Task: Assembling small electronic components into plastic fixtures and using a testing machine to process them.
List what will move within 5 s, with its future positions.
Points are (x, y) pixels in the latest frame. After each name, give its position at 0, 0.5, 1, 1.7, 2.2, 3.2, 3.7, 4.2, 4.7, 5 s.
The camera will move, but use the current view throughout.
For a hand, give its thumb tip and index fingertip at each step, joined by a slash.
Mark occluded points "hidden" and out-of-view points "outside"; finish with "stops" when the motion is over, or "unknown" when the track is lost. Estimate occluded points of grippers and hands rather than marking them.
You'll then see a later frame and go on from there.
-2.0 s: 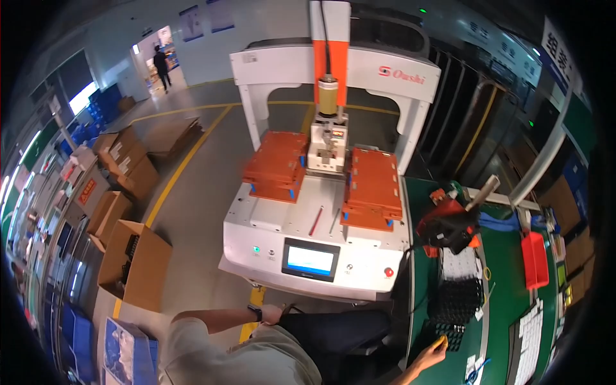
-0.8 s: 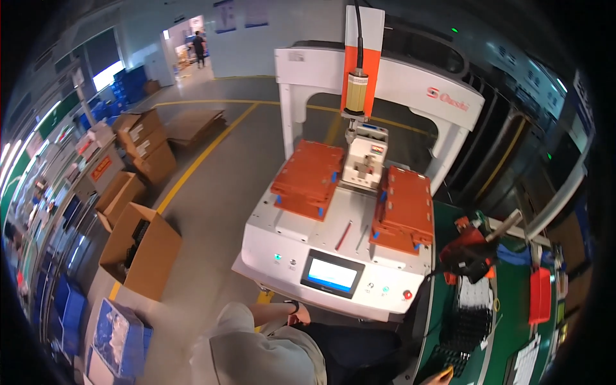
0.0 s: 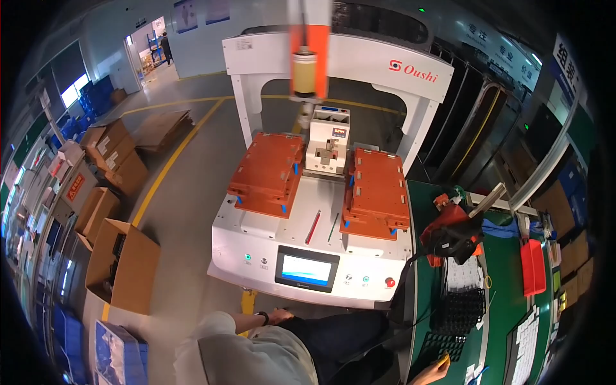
orange hinged fixture: (269, 168) (269, 168) (269, 168) (269, 168) (269, 168) (269, 168) (269, 168) (269, 168) (265, 182) (214, 207)
left hand: (292, 318)/(292, 320) (294, 317)/(292, 321) (294, 317)/(290, 322) (292, 316)/(288, 321) (292, 317)/(290, 319) (255, 175)/(258, 185) (235, 171)/(234, 158) (250, 172)/(244, 158) (243, 184)/(236, 172) (193, 250)/(198, 226)
right hand: (449, 353)/(442, 354) (443, 357)/(444, 354) (443, 357)/(442, 353) (438, 359)/(439, 355) (438, 356)/(438, 354) (434, 352)/(437, 348) (434, 350)/(435, 348) (436, 354)/(438, 351) stops

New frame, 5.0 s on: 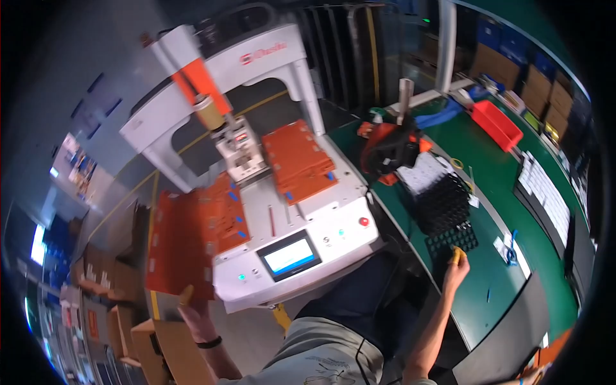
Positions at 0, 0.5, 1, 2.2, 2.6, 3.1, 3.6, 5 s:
orange hinged fixture: (181, 243) (395, 234) (483, 303) (476, 300) (485, 290) (486, 289) (489, 284) (503, 271)
left hand: (190, 286)/(185, 268) (351, 276)/(360, 253) (450, 313)/(455, 311) (438, 311)/(446, 300) (451, 300)/(457, 285) (449, 301)/(456, 285) (445, 298)/(452, 284) (488, 263)/(481, 257)
right hand: (456, 255)/(456, 246) (423, 289)/(419, 282) (439, 328)/(431, 323) (464, 336)/(453, 338) (469, 337)/(458, 333) (461, 315)/(480, 298) (487, 300)/(500, 286) (506, 292)/(505, 301)

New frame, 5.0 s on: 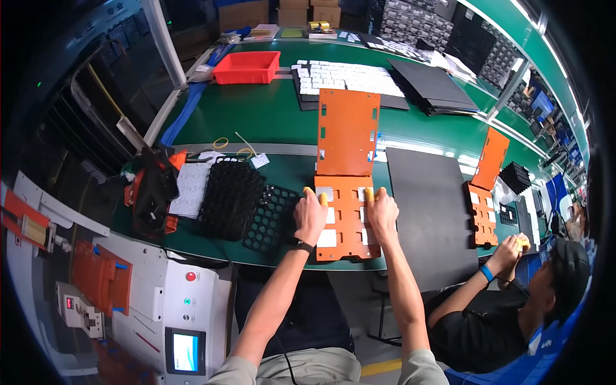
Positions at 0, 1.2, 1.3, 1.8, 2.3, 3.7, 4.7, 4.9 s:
white square component: (325, 193) (372, 186) (370, 186) (396, 179) hidden (406, 186) stops
white square component: (328, 216) (369, 206) (367, 207) (391, 196) hidden (416, 177) stops
white square component: (364, 193) (388, 197) (387, 197) (423, 196) hidden hidden (437, 192) (437, 192)
white square component: (365, 215) (388, 217) (387, 218) hidden hidden hidden hidden (398, 131)
white square component: (369, 236) (369, 236) (369, 236) (369, 236) (369, 236) (292, 144) (370, 116) (370, 116)
white square component: (326, 238) hidden hidden hidden hidden hidden (382, 120) (387, 121)
left hand: (321, 194)/(310, 196) (362, 183)/(358, 181) (360, 183)/(356, 181) (393, 177)/(391, 171) (420, 187)/(419, 185) (291, 149)/(283, 152) (319, 118)/(321, 111) (313, 112)/(309, 109)
right hand: (369, 192)/(377, 197) (395, 192)/(393, 199) (394, 193)/(392, 199) (431, 178)/(434, 182) (432, 194)/(432, 194) (420, 156)/(417, 160) (382, 121)/(388, 123) (402, 111)/(407, 119)

